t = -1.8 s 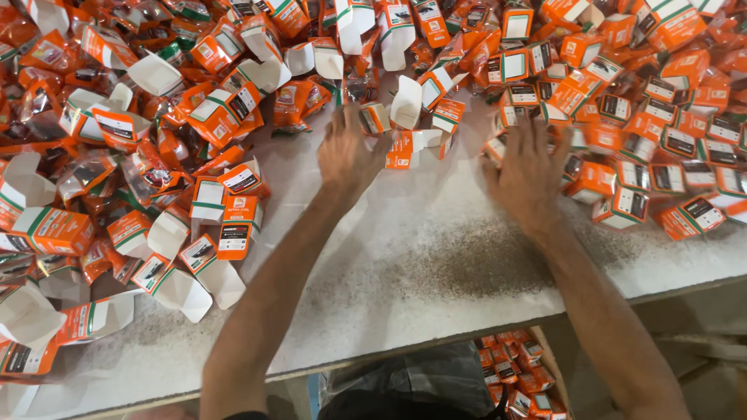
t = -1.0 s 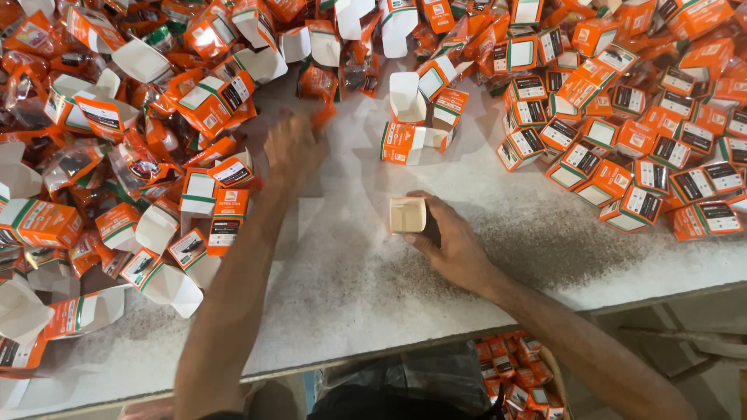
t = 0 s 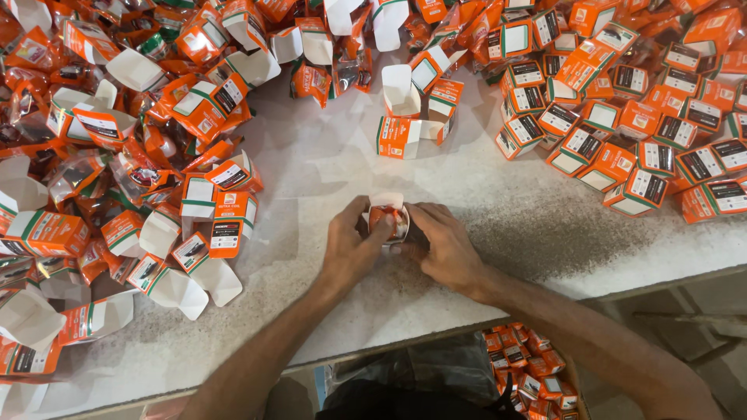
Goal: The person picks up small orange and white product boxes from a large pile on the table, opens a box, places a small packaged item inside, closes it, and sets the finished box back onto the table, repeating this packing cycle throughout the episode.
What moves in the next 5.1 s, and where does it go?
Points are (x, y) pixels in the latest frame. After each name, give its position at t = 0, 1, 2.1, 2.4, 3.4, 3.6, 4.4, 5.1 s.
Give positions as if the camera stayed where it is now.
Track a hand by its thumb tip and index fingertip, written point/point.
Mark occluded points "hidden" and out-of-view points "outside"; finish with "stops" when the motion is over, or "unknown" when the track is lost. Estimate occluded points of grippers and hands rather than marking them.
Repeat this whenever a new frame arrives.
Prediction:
small orange and white box: (389, 222) (395, 231) (458, 182) (480, 142) stops
small orange and white box: (400, 136) (400, 136) (400, 136) (420, 150) (414, 228) (408, 223) (389, 224) (394, 223)
orange plastic packet: (310, 82) (310, 82) (310, 82) (310, 82) (396, 235) (399, 231) (385, 222) hidden
left hand: (388, 221)/(378, 200) (389, 245)/(400, 216) (381, 232)/(390, 197) (407, 178)/(405, 145) (396, 242)/(385, 232) (392, 243)/(395, 216) (373, 218)/(377, 216) (390, 241)/(392, 223)
right hand: (396, 250)/(400, 205) (409, 248)/(412, 217) (437, 210)/(444, 172) (413, 215)/(439, 169) (405, 247)/(405, 210) (406, 245)/(403, 207) (398, 247)/(395, 213) (401, 241)/(417, 216)

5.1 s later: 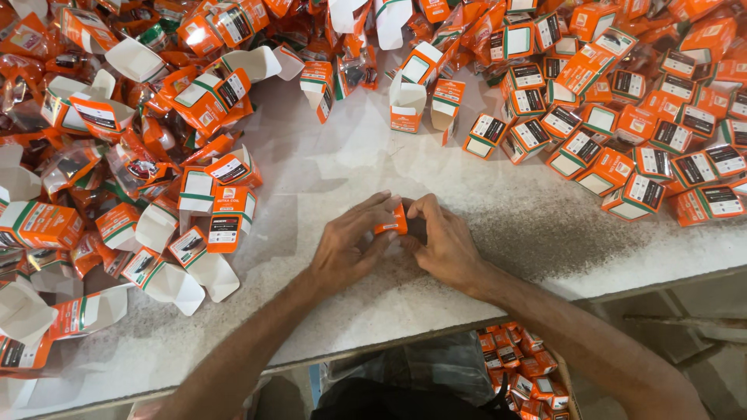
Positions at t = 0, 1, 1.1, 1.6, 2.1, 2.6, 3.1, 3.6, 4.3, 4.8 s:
small orange and white box: (483, 135) (556, 108) (551, 104) hidden hidden hidden hidden hidden hidden hidden
small orange and white box: (393, 218) (517, 136) (521, 129) (541, 118) stops
small orange and white box: (406, 105) (406, 105) (406, 105) (407, 118) (413, 187) (406, 210) (392, 211) (378, 207) (388, 214) (394, 211)
orange plastic packet: (355, 68) (355, 68) (355, 68) (355, 68) (356, 55) (363, 213) (388, 212) (377, 202) hidden hidden
left hand: (389, 236)/(392, 218) (368, 230)/(368, 203) (381, 218)/(380, 189) (407, 134)/(395, 103) (363, 104)/(369, 73) (361, 221)/(359, 200) (381, 216)/(376, 198) (377, 214)/(376, 200) (390, 236)/(390, 205) (386, 237)/(381, 225)
right hand: (399, 237)/(416, 211) (494, 154)/(516, 112) (502, 139)/(525, 95) (434, 195)/(469, 133) (415, 217)/(422, 168) (390, 232)/(399, 199) (386, 239)/(388, 200) (388, 231)/(383, 196) (392, 233)/(409, 200) (389, 234)/(406, 195)

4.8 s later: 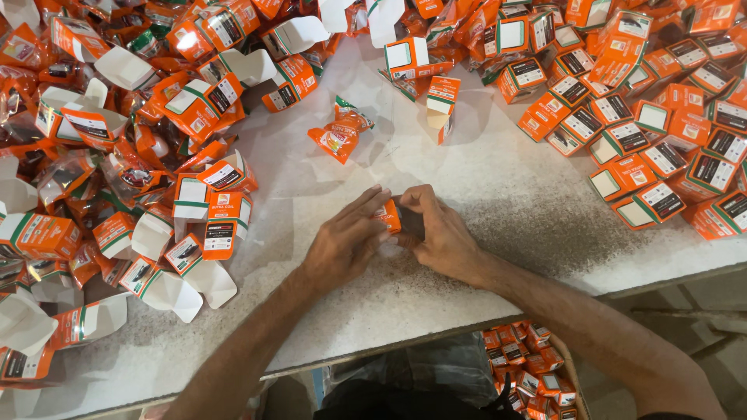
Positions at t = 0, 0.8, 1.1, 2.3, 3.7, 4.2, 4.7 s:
small orange and white box: (394, 216) (528, 149) stops
small orange and white box: (441, 106) (469, 141) (406, 197) (402, 206) (400, 212) (497, 111) (497, 111)
small orange and white box: (225, 174) (225, 174) (225, 174) (225, 174) (225, 174) (230, 170) (413, 196)
orange plastic packet: (340, 132) (340, 132) (353, 125) (391, 205) hidden hidden hidden
left hand: (387, 241)/(382, 229) (449, 135)/(464, 117) (364, 133)/(349, 100) (394, 197)/(373, 179) (401, 240)/(400, 217) (248, 172)/(217, 149) (273, 161)/(246, 144)
right hand: (391, 239)/(407, 198) (460, 184)/(497, 120) (405, 218)/(412, 173) (401, 231)/(403, 189) (410, 230)/(405, 210) (420, 197)/(435, 157) (400, 217)/(417, 171)

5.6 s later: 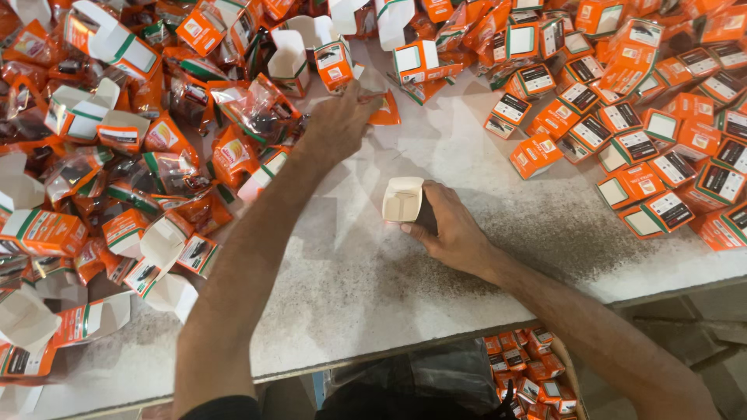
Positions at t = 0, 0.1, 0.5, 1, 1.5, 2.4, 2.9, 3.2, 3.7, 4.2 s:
small orange and white box: (404, 202) (404, 202) (422, 216) (409, 218) (391, 212) (393, 221) (397, 208) (494, 136) stops
small orange and white box: (267, 220) (267, 220) (267, 220) (267, 220) (267, 220) (267, 220) (267, 220) (296, 215) (401, 211) (422, 224)
orange plastic packet: (379, 108) (383, 117) (380, 217) (398, 213) (391, 212) hidden hidden hidden hidden hidden
orange plastic packet: (259, 108) (259, 108) (259, 108) (259, 108) (259, 108) (259, 108) (259, 108) (259, 108) (263, 108) (403, 219)
left hand: (369, 129)/(378, 101) (375, 130)/(377, 109) (386, 232)/(376, 219) (392, 227)/(396, 208) (393, 205)/(386, 204) (397, 235)/(396, 217) (376, 249)/(384, 219) (321, 232)/(306, 211) (331, 126)/(324, 118) (384, 250)/(398, 234)
right hand: (404, 226)/(415, 186) (405, 229)/(412, 192) (410, 235)/(413, 195) (409, 241)/(411, 197) (406, 240)/(404, 197) (408, 238)/(413, 210) (426, 223)/(419, 204) (399, 237)/(395, 203) (403, 239)/(409, 196) (407, 242)/(408, 206)

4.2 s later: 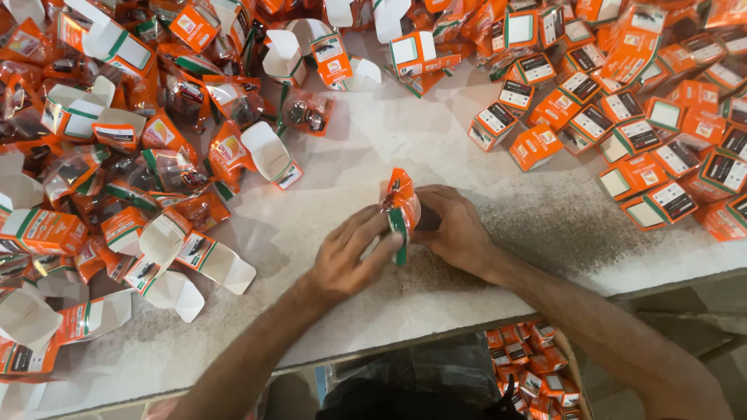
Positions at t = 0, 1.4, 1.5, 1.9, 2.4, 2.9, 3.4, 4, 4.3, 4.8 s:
small orange and white box: (420, 217) (397, 207) (399, 209) (398, 212) (400, 212) (472, 136) stops
small orange and white box: (272, 155) (272, 155) (272, 155) (272, 155) (272, 155) (326, 168) (402, 195) (407, 209) (405, 204) (384, 204)
orange plastic packet: (307, 111) (307, 111) (307, 111) (307, 111) (307, 111) (307, 111) (326, 127) (393, 215) (402, 207) (389, 205)
left hand: (383, 244)/(395, 228) (397, 193)/(394, 191) (395, 199)/(401, 185) (395, 227)/(398, 210) (386, 239)/(390, 232) (339, 202)/(347, 187) (319, 140)/(325, 114) (389, 220)/(395, 198) (397, 210)/(391, 203) (384, 201)/(377, 185)
right hand: (406, 236)/(407, 199) (405, 234)/(405, 211) (405, 235)/(411, 208) (405, 233)/(420, 198) (413, 234)/(410, 192) (402, 213)/(425, 146) (403, 224)/(410, 174) (407, 231)/(406, 192) (404, 233)/(401, 190) (406, 228)/(403, 185)

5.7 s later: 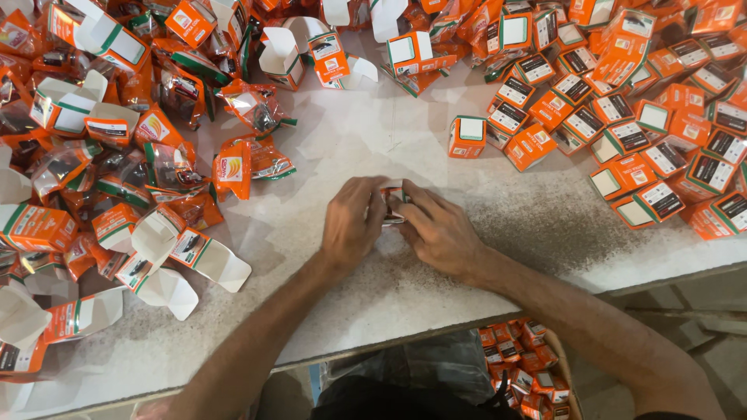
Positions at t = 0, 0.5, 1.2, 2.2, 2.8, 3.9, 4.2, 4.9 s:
small orange and white box: (529, 147) (529, 147) (557, 144) (549, 148) stops
small orange and white box: (467, 136) (467, 136) (489, 91) hidden hidden hidden hidden hidden
small orange and white box: (392, 205) (395, 203) (478, 119) hidden hidden hidden hidden hidden
small orange and white box: (328, 58) (328, 58) (328, 58) (391, 190) (415, 205) (389, 199) (388, 199) (393, 203)
orange plastic packet: (231, 169) (231, 169) (231, 169) (237, 171) (392, 192) (388, 202) (392, 204) hidden
left hand: (378, 197)/(381, 175) (389, 215)/(389, 202) (363, 168)/(353, 142) (253, 163)/(240, 155) (383, 220)/(394, 202) (371, 196)/(382, 193) (381, 185)/(375, 191) (389, 217)/(389, 203)
right hand: (401, 230)/(394, 200) (403, 226)/(418, 199) (468, 139)/(486, 98) (399, 220)/(401, 173) (402, 230)/(403, 195) (399, 227)/(393, 189) (398, 226)/(397, 198) (398, 225)/(415, 193)

